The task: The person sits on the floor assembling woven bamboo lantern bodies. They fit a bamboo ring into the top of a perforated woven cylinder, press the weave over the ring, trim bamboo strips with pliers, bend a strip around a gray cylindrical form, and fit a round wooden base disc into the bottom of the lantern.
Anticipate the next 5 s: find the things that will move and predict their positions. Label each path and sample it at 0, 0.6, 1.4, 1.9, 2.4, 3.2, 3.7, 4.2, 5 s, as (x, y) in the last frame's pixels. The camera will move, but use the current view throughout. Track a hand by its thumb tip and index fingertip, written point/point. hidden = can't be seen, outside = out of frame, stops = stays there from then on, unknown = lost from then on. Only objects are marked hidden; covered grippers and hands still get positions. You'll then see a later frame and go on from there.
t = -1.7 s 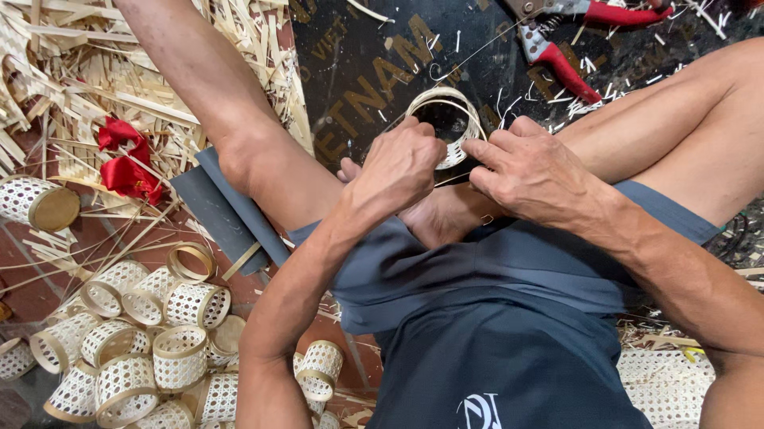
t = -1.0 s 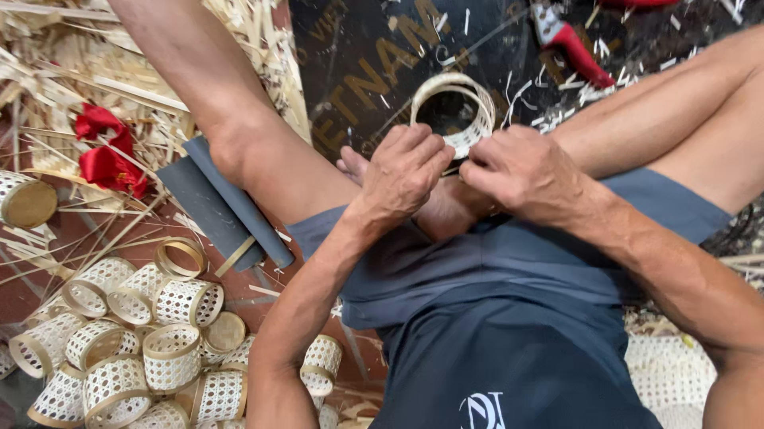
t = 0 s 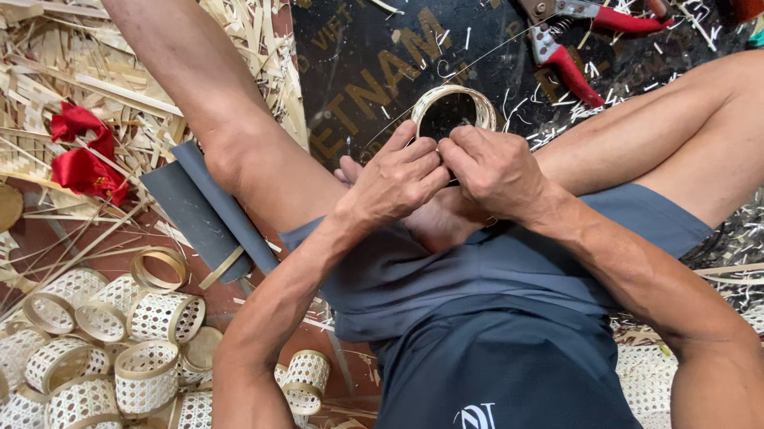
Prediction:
perforated woven bamboo cylinder with rim: (455, 124) (456, 128) (449, 135) (446, 134) (475, 138) (436, 184) (429, 208) (429, 209) (446, 154)
left hand: (437, 181)/(435, 174) (440, 187)/(439, 175) (435, 206)/(447, 175) (411, 181)/(412, 178) (409, 201)/(416, 190) (443, 238)/(447, 215) (419, 260)/(421, 243) (424, 263)/(428, 243) (432, 220)/(442, 193)
right hand: (452, 166)/(446, 144) (473, 168)/(467, 164) (463, 171)/(466, 169) (471, 188)/(459, 168) (479, 211)/(490, 209) (463, 233)/(455, 217) (465, 245)/(452, 237) (465, 248)/(456, 235) (472, 207)/(471, 197)

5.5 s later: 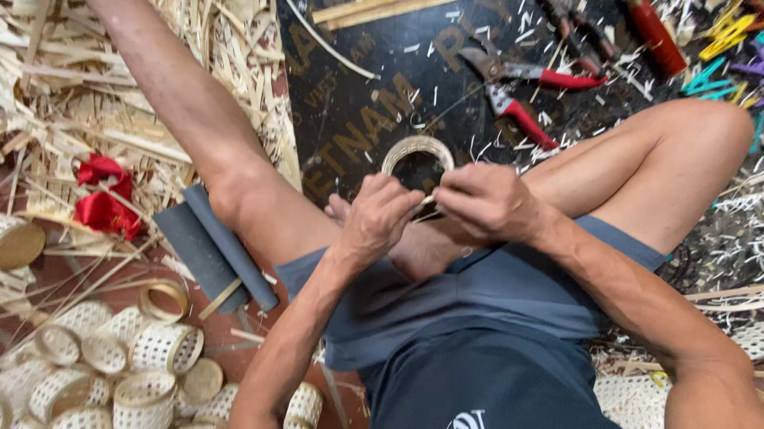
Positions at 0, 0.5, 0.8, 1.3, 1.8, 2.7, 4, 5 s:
perforated woven bamboo cylinder with rim: (419, 170) (423, 202) (421, 180) (400, 166) (434, 187) (439, 192) (414, 135) (417, 136)
red-handled pruning shears: (513, 86) (513, 86) (513, 86) (527, 189) (464, 261) (460, 264) (495, 89) (492, 99)
left hand: (415, 208)/(421, 195) (399, 198)/(403, 192) (378, 207)/(376, 196) (368, 206)/(363, 195) (405, 221)/(403, 206) (404, 228)/(404, 214) (407, 174)/(411, 166) (408, 181)/(415, 171)
right hand: (445, 205)/(439, 192) (528, 108)/(533, 91) (505, 134)/(537, 62) (523, 226)/(509, 191) (482, 293)/(455, 250) (472, 295)/(450, 250) (505, 139)/(493, 100) (427, 180)/(420, 167)

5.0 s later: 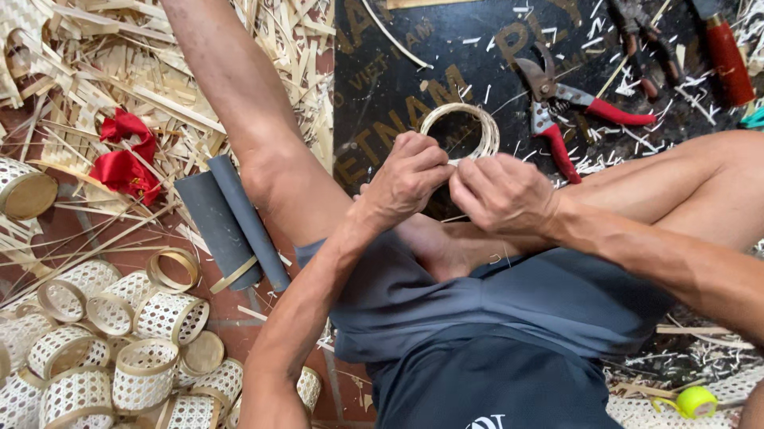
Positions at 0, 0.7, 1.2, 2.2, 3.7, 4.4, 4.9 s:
perforated woven bamboo cylinder with rim: (460, 137) (459, 134) (460, 183) (461, 194) (457, 191) (458, 188) (467, 193)
left hand: (442, 182)/(451, 172) (444, 178)/(451, 171) (444, 248)/(457, 223) (444, 248)/(458, 227) (445, 236)/(459, 214) (454, 240)/(464, 220) (437, 251)/(455, 226)
right hand: (465, 184)/(460, 170) (479, 169)/(478, 165) (483, 225)/(476, 216) (490, 247)/(471, 225) (480, 231)/(477, 218) (482, 233)/(477, 219) (482, 239)/(473, 225)

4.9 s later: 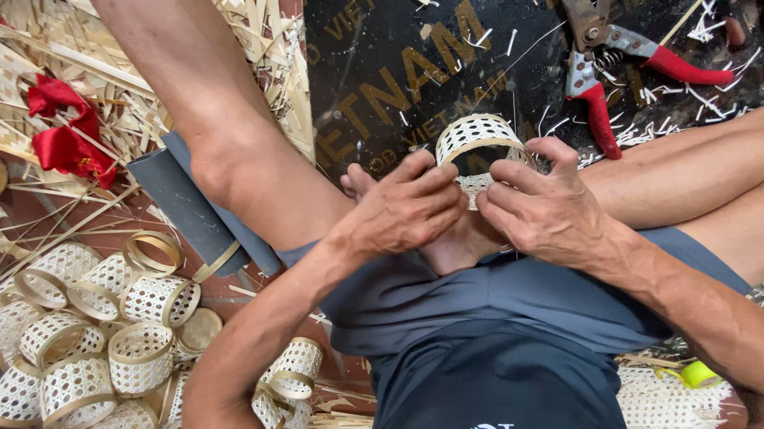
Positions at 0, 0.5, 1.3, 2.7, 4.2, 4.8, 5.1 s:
perforated woven bamboo cylinder with rim: (480, 157) (480, 149) (474, 136) (468, 129) (483, 137) (482, 149) (482, 138)
left hand: (441, 227)/(463, 198) (434, 220)/(449, 191) (451, 116)/(448, 104) (439, 115)/(427, 86) (469, 113)/(472, 98) (469, 124)/(472, 111) (468, 110)/(472, 97)
right hand: (496, 214)/(485, 198) (501, 208)/(490, 192) (476, 109)/(504, 112) (494, 90)/(483, 59) (492, 103)/(486, 86) (486, 112)/(478, 96) (485, 103)/(475, 84)

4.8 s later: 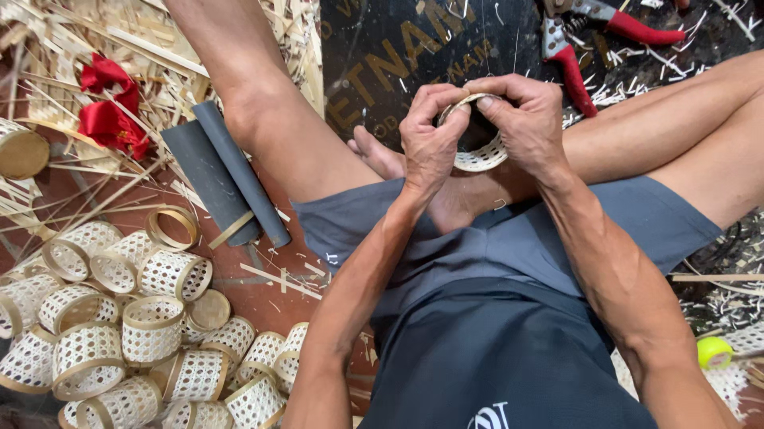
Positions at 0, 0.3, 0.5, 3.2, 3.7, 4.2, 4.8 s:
perforated woven bamboo cylinder with rim: (476, 133) (476, 124) (473, 129) (467, 109) (462, 114) (461, 104) (453, 118)
left hand: (463, 108)/(466, 96) (462, 97)/(465, 85) (466, 105)/(463, 88) (426, 103)/(428, 92) (427, 105)/(431, 92) (402, 98)/(408, 86) (438, 92)/(441, 76)

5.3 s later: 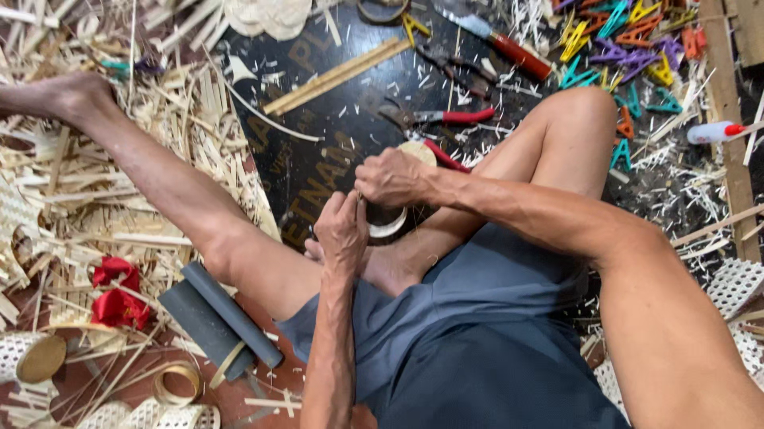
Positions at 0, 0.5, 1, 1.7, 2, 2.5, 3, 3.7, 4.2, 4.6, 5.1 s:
round bamboo base disc: (417, 157) (407, 153) (409, 154) (409, 154) (413, 160) (376, 206) (372, 202) (374, 199) (374, 204) (382, 208) (386, 214)
left hand: (360, 199)/(359, 194) (358, 201)/(346, 185) (364, 203)/(351, 191) (354, 209)/(346, 200) (338, 204)/(333, 199) (343, 207)/(343, 198) (347, 207)/(347, 198) (370, 217)/(349, 198) (380, 219)/(348, 201) (369, 213)/(355, 196) (379, 204)/(374, 191)
right hand: (370, 192)/(375, 186) (386, 179)/(386, 164) (389, 190)/(389, 178) (402, 181)/(403, 173) (415, 153)/(411, 134) (398, 196)/(394, 184) (395, 192)/(395, 181) (387, 189)/(388, 172) (383, 205)/(383, 179) (384, 193)/(385, 176) (387, 195)/(373, 185)

